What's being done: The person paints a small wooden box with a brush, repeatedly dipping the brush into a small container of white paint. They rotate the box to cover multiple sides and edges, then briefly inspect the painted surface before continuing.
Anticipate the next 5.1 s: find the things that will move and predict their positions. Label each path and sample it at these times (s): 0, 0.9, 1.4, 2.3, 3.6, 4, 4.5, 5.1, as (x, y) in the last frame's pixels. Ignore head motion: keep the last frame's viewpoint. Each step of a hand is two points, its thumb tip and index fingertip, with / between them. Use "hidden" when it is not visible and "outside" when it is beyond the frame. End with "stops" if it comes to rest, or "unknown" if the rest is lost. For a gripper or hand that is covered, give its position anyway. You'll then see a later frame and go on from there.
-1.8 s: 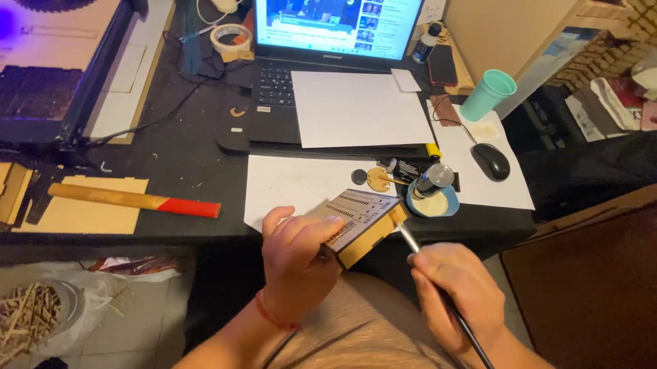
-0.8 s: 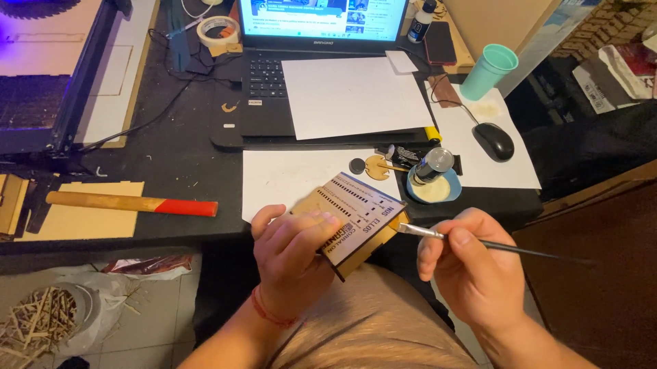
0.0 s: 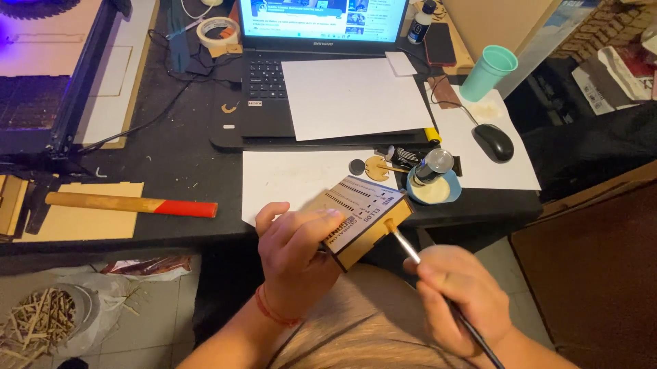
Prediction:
engraved wooden box: (354, 218) (358, 218) (363, 218) (367, 212) (365, 215) (365, 215) (356, 216) (354, 219)
black-handled paintbrush: (448, 299) (431, 323) (484, 278) (482, 288) (451, 326) (447, 319) (455, 292) (469, 296)
left hand: (345, 222)/(338, 223) (352, 228)/(342, 222) (339, 224)/(345, 222) (339, 229)/(348, 217) (333, 224)/(344, 219) (336, 224)/(346, 220) (326, 224)/(339, 220) (343, 225)/(337, 223)
right hand: (430, 281)/(424, 268) (419, 294)/(408, 301) (442, 250)/(436, 265) (426, 273)/(417, 273) (413, 275)/(406, 293) (401, 295)/(393, 286) (429, 261)/(420, 257) (438, 269)/(432, 259)

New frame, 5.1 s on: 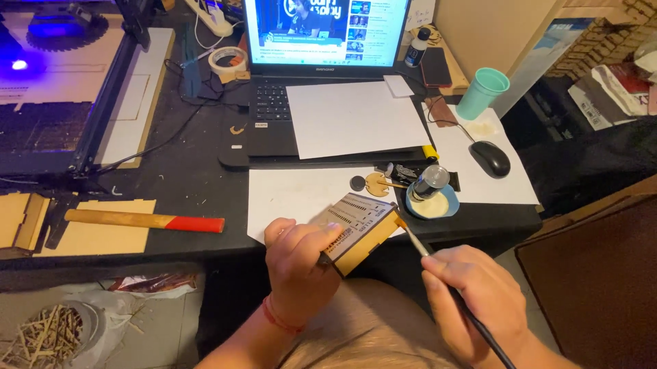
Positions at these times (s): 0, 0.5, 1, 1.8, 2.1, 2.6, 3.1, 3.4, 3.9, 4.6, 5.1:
black-handled paintbrush: (459, 301) (435, 323) (480, 287) (501, 291) (506, 263) (478, 243) (483, 259) (496, 273) (512, 264) (440, 318) (470, 302)
left hand: (342, 236)/(336, 234) (346, 237)/(335, 234) (345, 236)/(337, 234) (341, 243)/(335, 237) (341, 244)/(335, 238) (365, 255)/(339, 239) (367, 256)/(336, 239) (342, 245)/(331, 237) (327, 237)/(331, 235) (345, 240)/(333, 237) (351, 239)/(339, 236)
right hand: (430, 276)/(425, 267) (406, 294)/(404, 291) (433, 261)/(425, 277) (426, 251)/(426, 252) (426, 244)/(423, 248) (441, 238)/(437, 246) (443, 240)/(440, 258) (430, 242)/(429, 258) (473, 247)/(467, 251) (413, 285)/(413, 278) (421, 273)/(417, 269)

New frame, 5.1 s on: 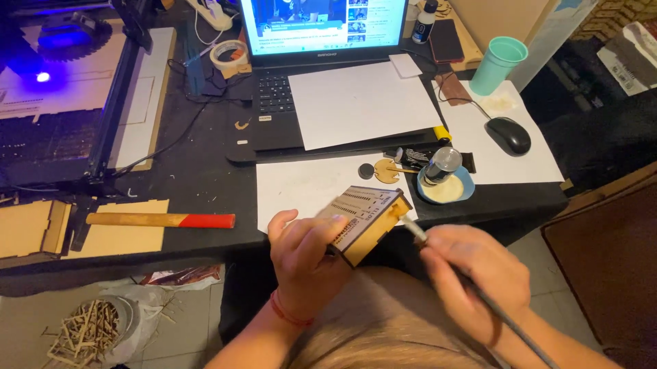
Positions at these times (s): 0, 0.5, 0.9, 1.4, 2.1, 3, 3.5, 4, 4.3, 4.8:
engraved wooden box: (360, 222) (360, 218) (364, 219) (361, 222) (373, 222) (364, 219) (362, 220) (352, 226) (350, 234) (381, 233)
black-handled paintbrush: (481, 295) (483, 300) (492, 291) (469, 294) (432, 319) (494, 277) (512, 267) (530, 288) (526, 279) (499, 270)
left hand: (357, 232)/(343, 231) (335, 231)/(345, 225) (333, 229)/(347, 224) (343, 227)/(345, 230) (363, 231)/(353, 228) (348, 228)/(346, 224) (346, 226)/(344, 224) (338, 239)/(337, 198) (322, 225)/(354, 210) (357, 237)/(363, 228)
right hand: (429, 266)/(425, 262) (400, 277)/(395, 268) (408, 277)/(406, 274) (430, 256)/(431, 266) (413, 303)/(405, 293) (440, 237)/(438, 253) (453, 222)/(449, 241) (502, 263)/(506, 262) (505, 262)/(508, 259) (476, 256)/(458, 232)

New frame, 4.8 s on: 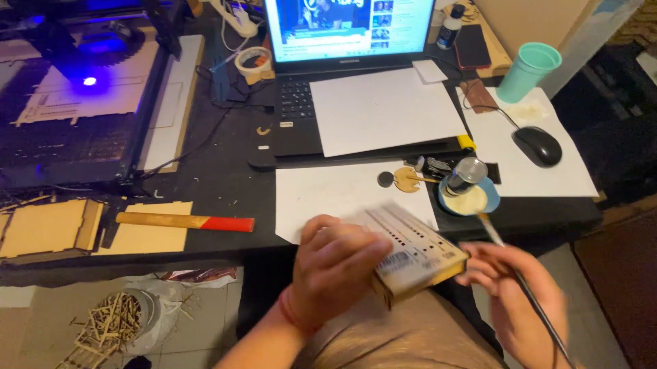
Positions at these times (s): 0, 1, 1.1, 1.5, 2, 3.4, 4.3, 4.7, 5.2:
engraved wooden box: (403, 251) (440, 237) (436, 239) (433, 250) (435, 252) (432, 258) (442, 257) (439, 241) (435, 242)
black-handled paintbrush: (529, 294) (560, 310) (554, 312) (543, 323) (538, 326) (530, 322) (529, 325) (536, 317) (541, 303)
left hand: (379, 254)/(385, 245) (387, 257)/(409, 202) (386, 263)/(385, 187) (393, 270)/(379, 186) (391, 262)/(371, 191) (392, 254)/(382, 206) (411, 272)/(385, 202) (432, 360)/(429, 294) (402, 287)/(423, 253)
right hand: (503, 278)/(484, 250) (496, 273)/(496, 221) (492, 276)/(494, 224) (484, 290)/(494, 238) (486, 300)/(500, 246) (483, 307)/(505, 256) (480, 302)/(493, 250) (482, 280)/(486, 233) (484, 268)/(475, 230)

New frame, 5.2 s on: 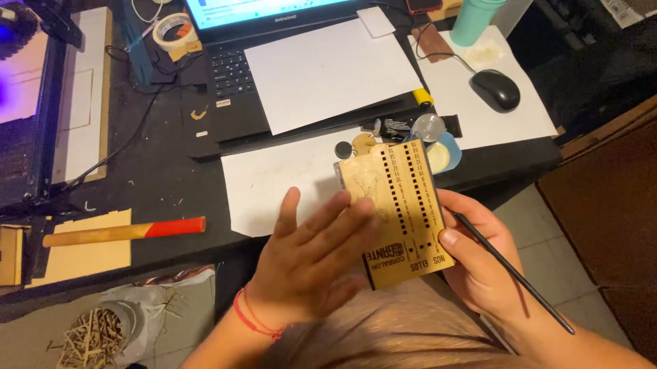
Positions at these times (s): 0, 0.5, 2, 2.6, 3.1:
engraved wooden box: (394, 213) (379, 242) (384, 136) (401, 138) (396, 135)
black-handled paintbrush: (503, 261) (486, 251) (487, 135) (475, 135) (476, 136)
left hand: (363, 269)/(378, 232) (352, 259)/(372, 240) (362, 148)/(396, 132) (376, 138)/(402, 125) (378, 135)/(406, 123)
right hand: (445, 234)/(434, 194) (429, 237)/(404, 213) (453, 141)/(453, 137) (458, 143)/(453, 145) (456, 144)/(455, 145)

